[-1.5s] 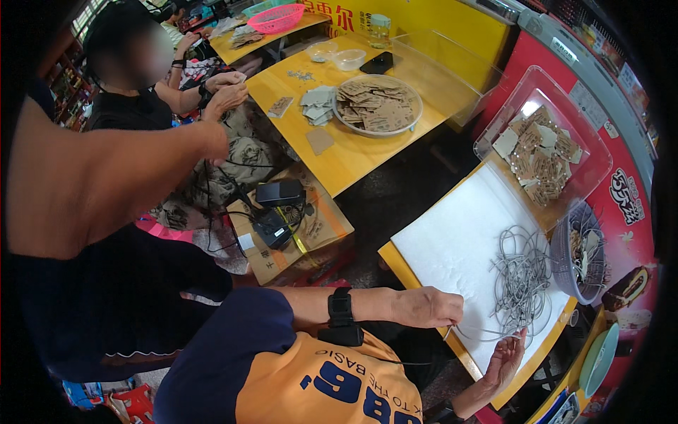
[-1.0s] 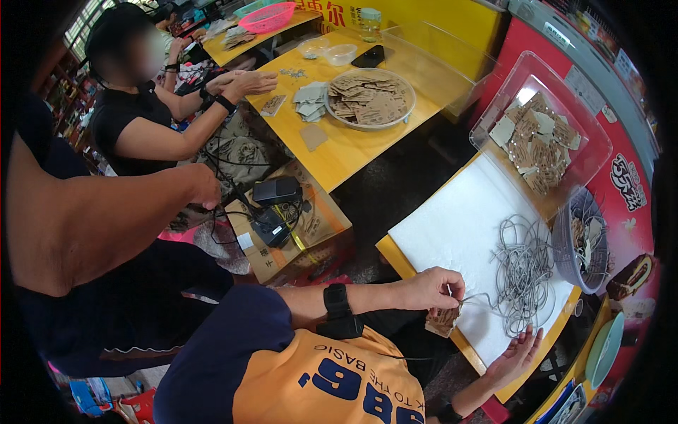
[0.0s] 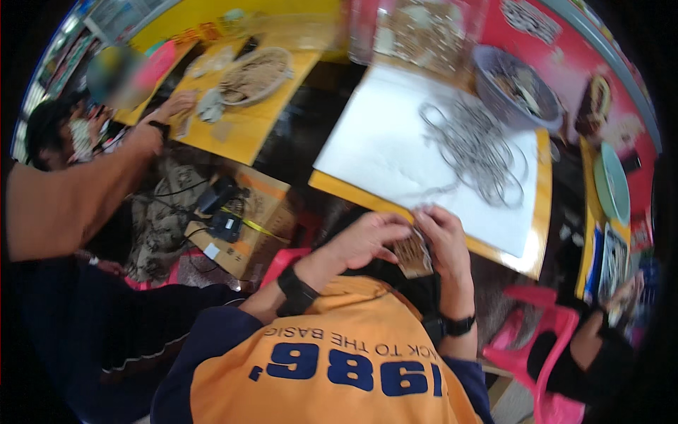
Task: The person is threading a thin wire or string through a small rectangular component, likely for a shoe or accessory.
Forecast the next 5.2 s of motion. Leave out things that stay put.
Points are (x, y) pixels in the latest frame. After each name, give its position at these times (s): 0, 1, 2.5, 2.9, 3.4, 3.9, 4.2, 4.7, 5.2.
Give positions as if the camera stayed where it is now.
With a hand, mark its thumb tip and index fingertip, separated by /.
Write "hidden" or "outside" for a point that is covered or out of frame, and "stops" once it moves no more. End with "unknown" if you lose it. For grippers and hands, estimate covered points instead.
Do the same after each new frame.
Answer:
brown card laced with gray cord: (412, 254) (411, 235) (386, 202) (385, 213) (380, 239) (381, 259) (378, 263) (372, 276) (379, 266)
left hand: (404, 228)/(410, 225) (397, 238)/(404, 232) (379, 211)/(390, 196) (379, 220)/(388, 210) (375, 212)/(383, 214) (384, 228)/(393, 237) (383, 240)/(389, 247) (385, 255)/(389, 261) (385, 240)/(394, 246)
right hand: (416, 212)/(412, 216) (440, 202)/(437, 200) (431, 206)/(425, 201) (391, 228)/(392, 219) (402, 219)/(393, 219) (409, 211)/(399, 215) (403, 212)/(391, 225) (420, 207)/(411, 206) (450, 196)/(441, 188)

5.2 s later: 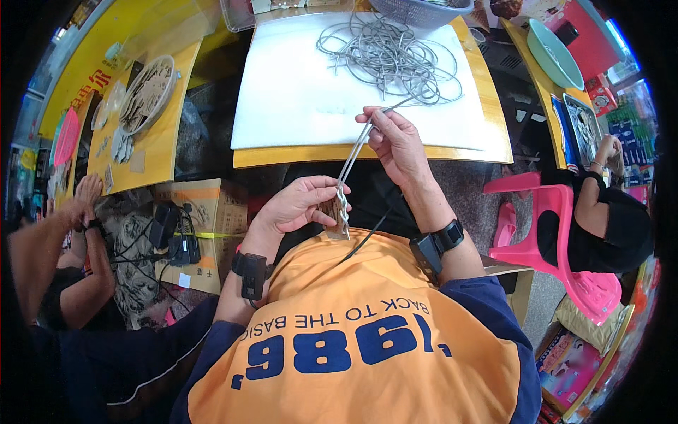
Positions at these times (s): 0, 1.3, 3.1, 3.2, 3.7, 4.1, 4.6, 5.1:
brown card laced with gray cord: (337, 216) (322, 183) (332, 193) (332, 195) (336, 202) (338, 200) (338, 197) (328, 223)
left hand: (331, 187)/(344, 189) (319, 171)/(328, 165) (329, 175)/(339, 177) (329, 178)/(338, 182) (331, 181)/(342, 184) (330, 186)/(340, 185) (339, 184)/(345, 184) (341, 205)/(342, 209)
right hand: (376, 112)/(363, 108) (334, 163)/(337, 168) (337, 156)/(332, 164) (343, 153)/(336, 157) (331, 159)/(319, 170) (349, 135)/(337, 142) (356, 129)/(340, 137) (409, 100)/(397, 108)

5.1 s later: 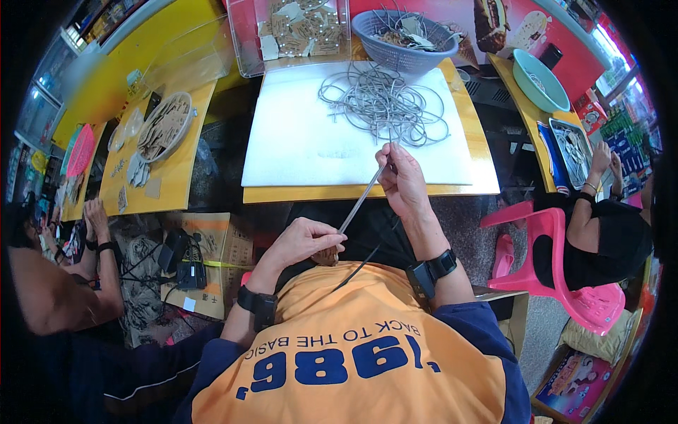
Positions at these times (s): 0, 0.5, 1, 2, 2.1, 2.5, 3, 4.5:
brown card laced with gray cord: (326, 253) (327, 251) (315, 253) (308, 239) (309, 237) (309, 234) (315, 231) (320, 243)
left hand: (339, 238)/(339, 243) (336, 219)/(343, 221) (323, 223)/(327, 222) (320, 214)/(324, 207) (320, 213)/(325, 206) (308, 203)/(312, 199) (316, 202)/(319, 196) (326, 209)/(329, 202)
right hand: (396, 142)/(386, 150) (370, 175)/(363, 154) (354, 193)/(355, 187) (324, 208)/(322, 203) (325, 207)/(322, 203) (327, 207)/(328, 205) (323, 208)/(327, 198) (329, 201)/(335, 210)

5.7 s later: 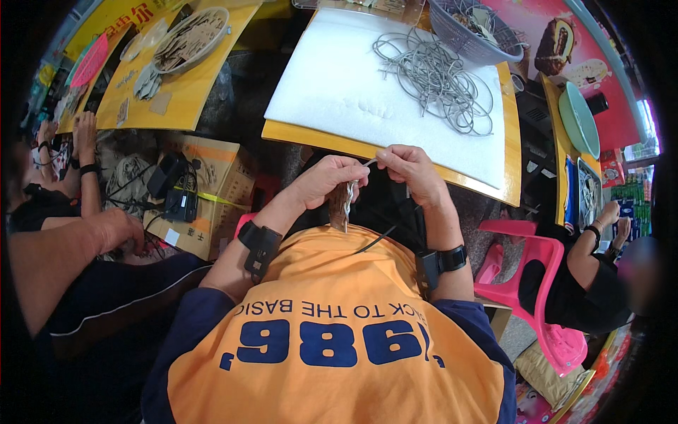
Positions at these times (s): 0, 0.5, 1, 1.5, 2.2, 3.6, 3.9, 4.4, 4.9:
brown card laced with gray cord: (339, 206) (339, 210) (347, 211) (345, 220) (446, 112) hidden hidden hidden hidden
thin gray cord: hidden hidden hidden hidden hidden hidden (382, 120) (386, 109) (361, 85)
left hand: (364, 168)/(362, 180) (359, 168)/(362, 187) (359, 166)/(367, 185) (372, 181)/(372, 198) (231, 286)/(255, 277) (368, 85)/(380, 93) (353, 74)/(370, 78) (311, 36)/(326, 35) (229, 37)/(244, 28)
right hand: (378, 148)/(380, 165) (401, 137)/(399, 153) (381, 138)/(364, 148) (402, 130)/(392, 138) (465, 112)/(462, 105) (416, 67)/(415, 52) (384, 121)/(387, 96) (432, 146)/(432, 142) (475, 128)/(476, 124)

